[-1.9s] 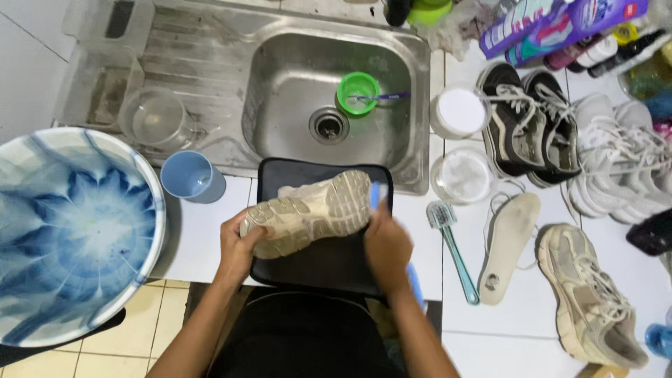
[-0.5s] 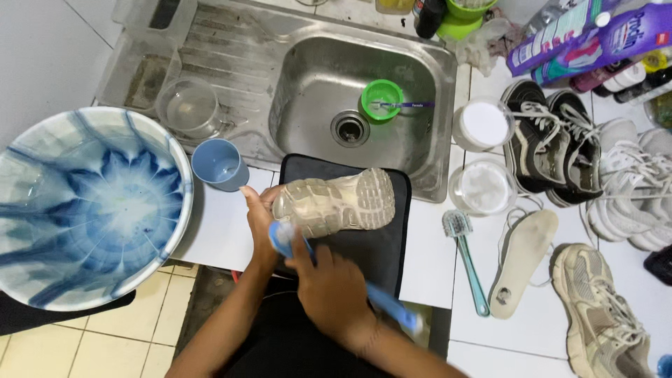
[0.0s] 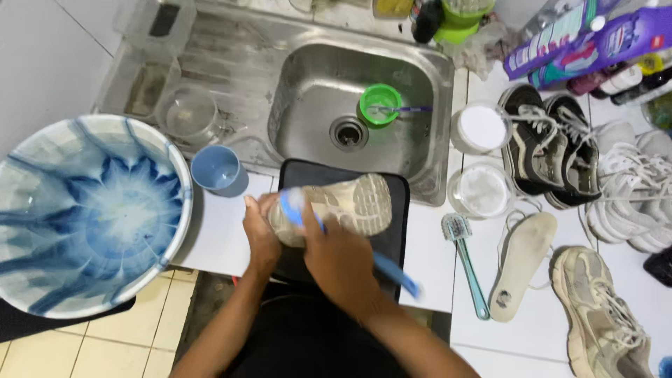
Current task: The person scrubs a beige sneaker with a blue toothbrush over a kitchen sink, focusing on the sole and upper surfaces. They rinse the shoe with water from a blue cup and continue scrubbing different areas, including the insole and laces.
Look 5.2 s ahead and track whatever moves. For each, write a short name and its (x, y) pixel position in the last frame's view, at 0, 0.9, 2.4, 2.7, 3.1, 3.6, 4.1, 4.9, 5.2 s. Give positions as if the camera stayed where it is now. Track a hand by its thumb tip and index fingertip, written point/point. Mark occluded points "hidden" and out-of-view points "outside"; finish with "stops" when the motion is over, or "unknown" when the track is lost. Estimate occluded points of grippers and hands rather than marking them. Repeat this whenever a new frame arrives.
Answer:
beige sneaker without laces: (334, 207) (327, 220) (323, 217) (330, 214) (333, 216) (338, 227) (364, 210) (347, 210) (346, 214)
blue long-handled scrub brush: (349, 244) (364, 239) (362, 232) (386, 279) (391, 267) (416, 257) (379, 264) (503, 234) (522, 206)
left hand: (258, 200)/(294, 203) (312, 244)/(316, 215) (302, 228)/(304, 207) (295, 217)/(300, 206) (294, 216)/(299, 209) (310, 248)/(310, 221) (350, 311)/(346, 297) (357, 204)/(359, 160) (361, 208)/(365, 170)
right hand: (305, 232)/(306, 204) (338, 227)/(344, 201) (331, 214)/(331, 185) (358, 260)/(360, 238) (358, 245)/(364, 226) (405, 235)/(409, 223) (401, 203)/(387, 203) (468, 201)/(471, 193) (483, 177)/(495, 180)

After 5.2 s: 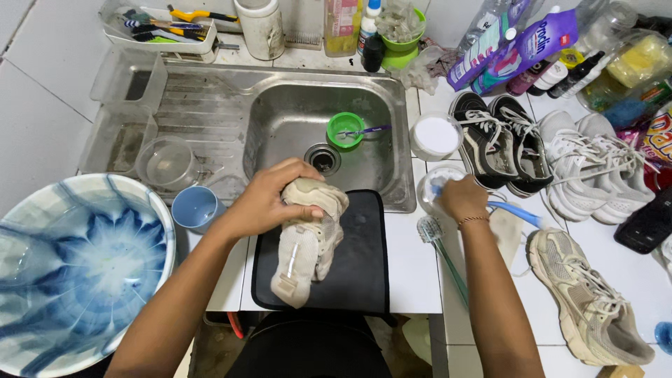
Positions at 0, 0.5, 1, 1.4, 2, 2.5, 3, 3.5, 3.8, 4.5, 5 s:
beige sneaker without laces: (312, 226) (308, 231) (309, 221) (308, 231) (308, 225) (302, 224) (290, 221) (279, 228) (273, 231) (304, 237) (304, 237)
blue long-handled scrub brush: (487, 203) (503, 229) (394, 211) (371, 190) (385, 203) (355, 191) (345, 214) (346, 228) (341, 243) (379, 258) (386, 233)
left hand: (324, 218)/(323, 185) (323, 226)/(325, 194) (321, 205)/(324, 181) (331, 215)/(320, 197) (318, 208)/(320, 185) (313, 209)/(312, 187) (283, 214)/(289, 188) (268, 228)/(275, 202) (259, 231)/(265, 203) (288, 269)/(281, 249) (285, 270)/(276, 251)
right hand: (447, 182)/(459, 183) (467, 207)/(468, 203) (360, 215)/(364, 191) (326, 198)/(320, 172) (344, 210)/(335, 187) (320, 201)/(312, 176) (313, 218)/(311, 195) (313, 224)/(312, 221) (300, 244)/(300, 219) (343, 248)/(343, 245) (340, 223)/(341, 197)

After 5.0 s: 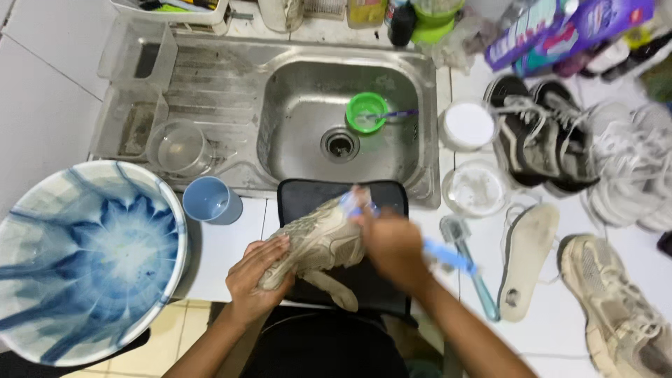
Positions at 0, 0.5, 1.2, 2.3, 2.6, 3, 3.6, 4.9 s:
beige sneaker without laces: (317, 237) (314, 236) (318, 239) (322, 234) (320, 230) (315, 228) (316, 232) (240, 178)
blue long-handled scrub brush: (407, 236) (387, 248) (408, 224) (399, 266) (436, 204) (418, 195) (393, 212) (352, 293)
left hand: (297, 271)/(288, 252) (294, 269)/(286, 250) (297, 269)/(289, 252) (296, 261)/(288, 249) (287, 256)/(277, 242) (286, 254)/(275, 240) (287, 260)/(276, 244) (166, 232)/(139, 216)
right hand: (356, 222)/(359, 195) (349, 239)/(347, 242) (352, 211)/(355, 182) (341, 244)/(347, 215) (380, 209)/(370, 197) (369, 215)/(362, 204) (344, 221)/(334, 196) (303, 303)/(305, 274)

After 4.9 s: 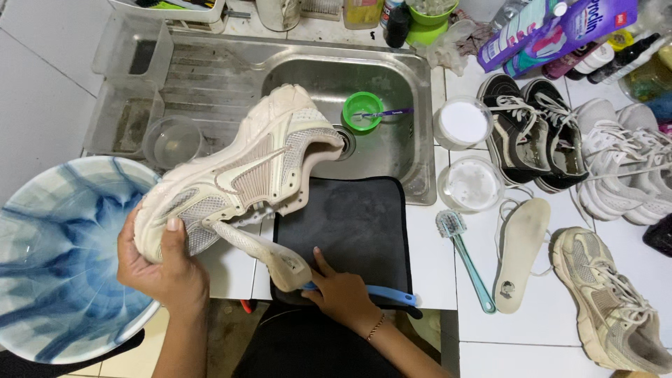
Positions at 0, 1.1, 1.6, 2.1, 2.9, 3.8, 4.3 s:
beige sneaker without laces: (244, 173) (263, 194) (346, 187) (336, 186) (378, 181) (362, 181) (367, 175)
blue long-handled scrub brush: (352, 289) (373, 272) (391, 218) (416, 227) (392, 219) (379, 246) (378, 221)
left hand: (171, 226)/(143, 210) (220, 249)/(185, 230) (304, 279)/(274, 236) (317, 142)/(329, 131) (360, 148)/(369, 143) (337, 144)/(349, 140) (340, 138)/(351, 135)
right hand: (304, 299)/(305, 271) (343, 246)/(340, 262) (358, 208)/(380, 197) (361, 206)/(405, 162) (369, 201)/(382, 168) (353, 225)/(365, 200) (353, 204)/(367, 173)

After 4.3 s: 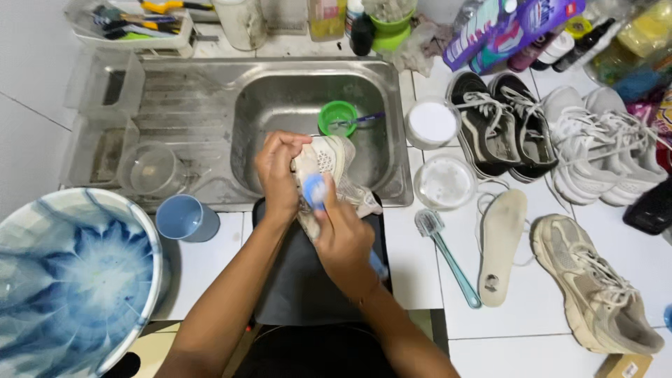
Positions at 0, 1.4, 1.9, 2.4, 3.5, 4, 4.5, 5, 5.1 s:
beige sneaker without laces: (330, 184) (262, 246) (300, 217) (305, 213) (301, 211) (308, 220) (290, 203) (298, 221) (293, 222)
blue long-handled scrub brush: (345, 228) (362, 267) (378, 254) (364, 262) (393, 213) (395, 230) (445, 230) (497, 204) (496, 207)
left hand: (298, 150)/(311, 146) (229, 275)/(237, 216) (277, 263)/(268, 231) (285, 250)/(270, 224) (282, 246)/(274, 225) (291, 260)/(273, 231) (254, 234)/(264, 207) (277, 211)/(292, 209) (281, 213)/(281, 231)
right hand: (319, 213)/(329, 181) (342, 257)/(349, 234) (346, 246)/(347, 226) (334, 265)/(324, 265) (355, 205)/(360, 193) (359, 215)/(362, 199) (418, 201)/(426, 194) (450, 181)/(454, 176) (457, 179)/(450, 173)

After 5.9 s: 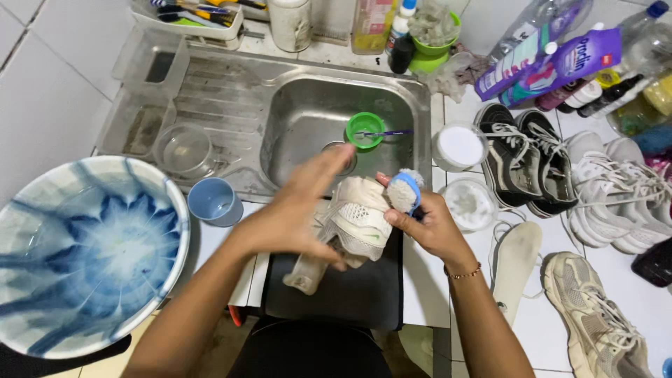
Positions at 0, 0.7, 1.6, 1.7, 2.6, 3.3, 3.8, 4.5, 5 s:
beige sneaker without laces: (352, 220) (355, 211) (371, 223) (374, 219) (365, 220) (341, 212) (322, 208) (329, 219) (312, 204)
blue long-handled scrub brush: (415, 210) (491, 191) (490, 175) (504, 170) (478, 183) (452, 186) (393, 174) (404, 187) (373, 216)
left hand: (347, 278)/(351, 153) (370, 229)/(349, 176) (410, 241)/(359, 175) (409, 239)/(356, 173) (397, 233)/(347, 164) (348, 237)/(331, 176) (335, 220)/(308, 174) (341, 234)/(323, 184) (313, 255)/(323, 167)
right hand: (387, 219)/(380, 189) (406, 198)/(401, 174) (394, 196)/(393, 176) (409, 204)/(407, 176) (395, 208)/(392, 182) (393, 198)/(390, 176) (339, 195)/(337, 167) (351, 199)/(351, 169) (350, 211)/(355, 181)

